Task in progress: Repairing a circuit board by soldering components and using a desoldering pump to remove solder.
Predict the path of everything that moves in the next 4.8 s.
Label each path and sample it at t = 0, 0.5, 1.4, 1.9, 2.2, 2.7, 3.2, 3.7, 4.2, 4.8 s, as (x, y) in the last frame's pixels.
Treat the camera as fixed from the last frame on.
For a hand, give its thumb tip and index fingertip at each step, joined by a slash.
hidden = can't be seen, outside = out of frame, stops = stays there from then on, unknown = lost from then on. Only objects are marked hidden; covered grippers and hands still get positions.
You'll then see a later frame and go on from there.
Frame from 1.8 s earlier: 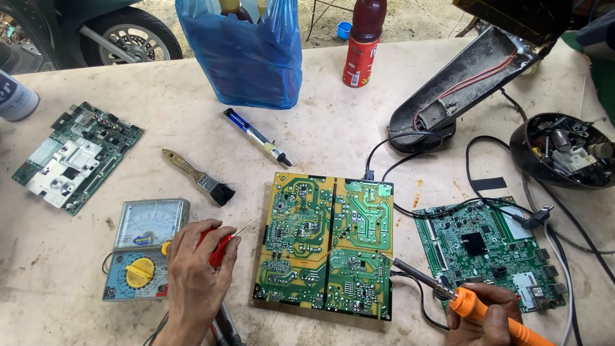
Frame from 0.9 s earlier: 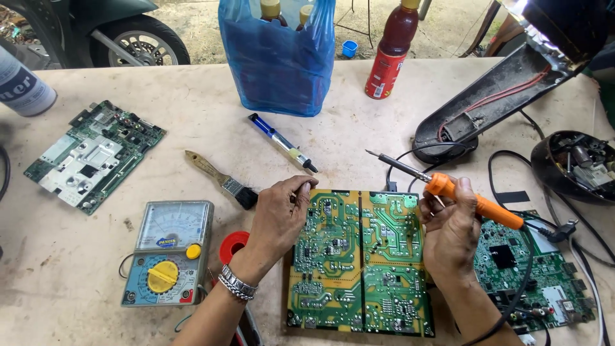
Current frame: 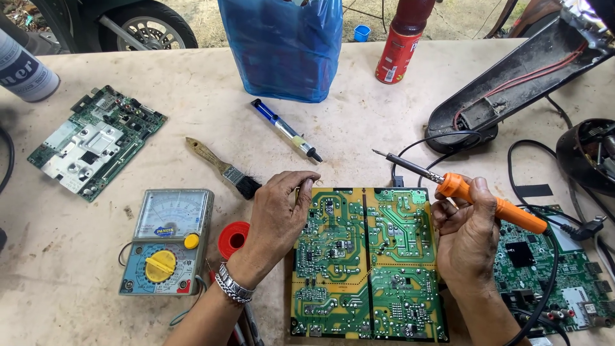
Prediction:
orange soldering iron: (463, 189) (466, 188) (465, 243) (453, 240) (450, 239) stops
left hand: (310, 184)/(317, 175) (319, 191)/(331, 177) (332, 229)/(341, 220) (336, 231)/(351, 213) (335, 229)/(350, 212) (336, 231)/(351, 213) (339, 233)/(353, 214) (333, 223)/(348, 206) (337, 228)/(351, 212) (338, 234)/(353, 219)
right hand: (481, 182)/(460, 181) (486, 182)/(460, 176) (473, 235)/(452, 231) (458, 234)/(437, 228) (455, 234)/(435, 228) (452, 232)/(432, 229) stops

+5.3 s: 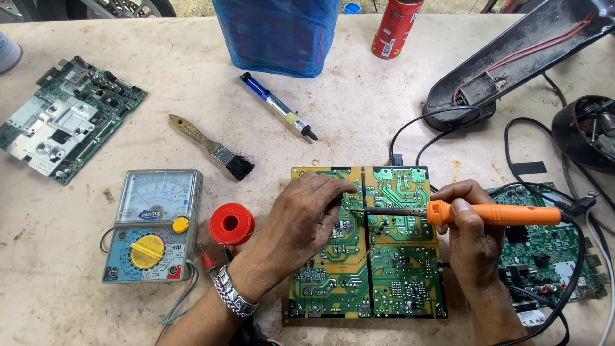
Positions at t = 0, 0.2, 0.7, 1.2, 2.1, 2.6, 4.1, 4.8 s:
orange soldering iron: (453, 213) (453, 213) (472, 212) (475, 211) (459, 162) (441, 162) (411, 171) (411, 172)
left hand: (339, 204)/(354, 189) (334, 202)/(350, 181) (323, 186)/(331, 170) (293, 160)/(296, 152) (307, 188)/(301, 187) (305, 190)/(301, 189) (311, 199)/(308, 196) (312, 200)/(308, 197)
right hand: (457, 205)/(438, 202) (457, 206)/(438, 202) (483, 206)/(462, 199) (486, 205)/(465, 198) (469, 150)/(450, 151) (452, 149)/(434, 155) (416, 154)/(402, 166) (416, 155)/(403, 166)

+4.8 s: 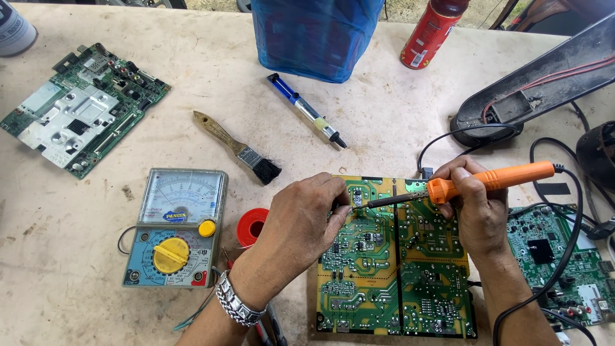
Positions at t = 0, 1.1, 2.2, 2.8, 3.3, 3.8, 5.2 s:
orange soldering iron: (450, 188) (452, 188) (454, 187) (451, 189) (480, 239) (455, 244) (478, 244)
left hand: (345, 211)/(342, 208) (346, 209)/(342, 205) (347, 210)/(342, 204) (344, 209)/(341, 204) (342, 205)/(344, 199) (345, 206)/(346, 201) (352, 205)/(353, 198)
right hand: (456, 172)/(441, 182) (458, 171)/(442, 181) (461, 171)/(443, 180) (458, 172)/(443, 181) (491, 234)/(473, 218) (461, 239)/(448, 227) (486, 238)/(465, 230)

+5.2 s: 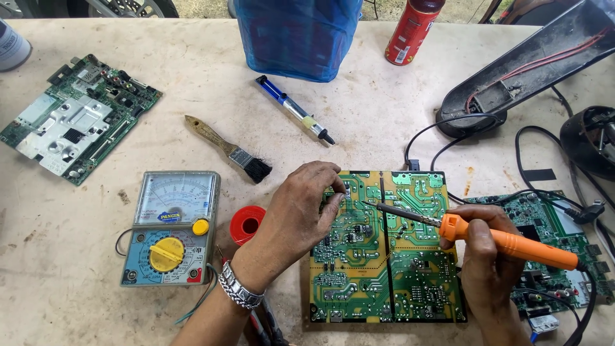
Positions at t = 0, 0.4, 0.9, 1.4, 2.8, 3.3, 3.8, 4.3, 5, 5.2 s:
orange soldering iron: (465, 232) (442, 231) (439, 229) (439, 229) (457, 229) stops
left hand: (341, 199)/(342, 192) (334, 201)/(336, 197) (335, 201)/(337, 198) (335, 201)/(336, 197) (352, 207)/(352, 202) (353, 207)/(352, 203) (348, 203)/(350, 198) (351, 205)/(352, 200) stops
right hand: (472, 225)/(453, 218) (446, 226)/(432, 214) (444, 225)/(430, 213) (442, 224)/(429, 213) (464, 222)/(447, 217) stops

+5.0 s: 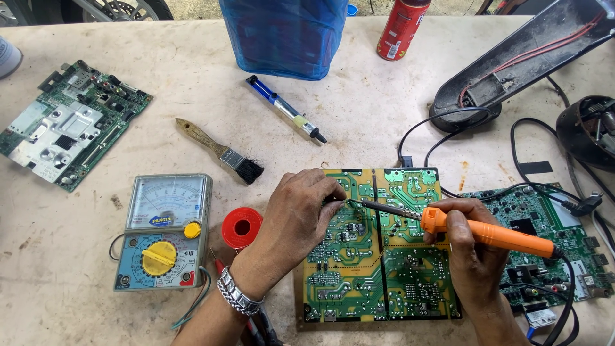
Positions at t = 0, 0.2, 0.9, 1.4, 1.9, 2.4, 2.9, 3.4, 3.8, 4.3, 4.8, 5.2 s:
orange soldering iron: (446, 224) (446, 223) (447, 224) (528, 219) (553, 214) (557, 216) (556, 214) (554, 214) (521, 217) (553, 266) (581, 308) (571, 281)
yellow and green circuit board: (379, 243) (379, 243) (379, 243) (379, 243) (379, 243) (379, 243) (376, 242) (373, 243) (366, 240) (348, 217) (365, 218) (365, 218)
left hand: (342, 206)/(342, 201) (342, 206)/(341, 202) (325, 188)/(325, 181) (318, 180)/(316, 178) (317, 178)/(317, 172) (319, 177)/(320, 173) (318, 178)/(320, 173) (318, 176)/(320, 173) (315, 170)/(320, 169) (322, 134)/(328, 140) (409, 234)/(398, 231) (394, 223)/(397, 216)
right hand: (452, 217)/(435, 214) (452, 216)/(435, 213) (453, 216)/(437, 214) (554, 235)/(537, 203) (577, 222)/(554, 199) (588, 229)/(558, 200) (584, 225)/(555, 196) (585, 226)/(553, 198) (550, 227)/(513, 201) outside (588, 314)/(568, 286) (583, 275)/(551, 260)

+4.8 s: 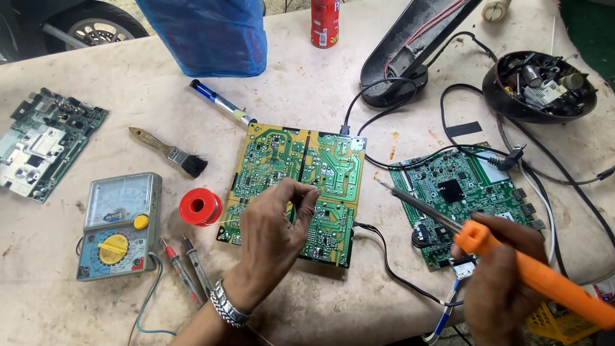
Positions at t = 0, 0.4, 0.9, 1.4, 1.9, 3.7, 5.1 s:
orange soldering iron: (490, 246) (469, 220) (457, 224) (455, 223) (453, 222) (445, 223) (507, 279)
left hand: (315, 194)/(308, 194) (251, 175)/(253, 168) (339, 209)/(345, 187) (344, 208)/(347, 194) (345, 208)/(348, 194) (323, 217)/(333, 201) (287, 187)/(288, 171)
right hand: (495, 250)/(480, 228) (475, 212)/(454, 204) (465, 213)/(444, 209) (462, 213)/(441, 211) (460, 213)/(439, 211) (450, 211)/(431, 213) (497, 282)/(523, 250)

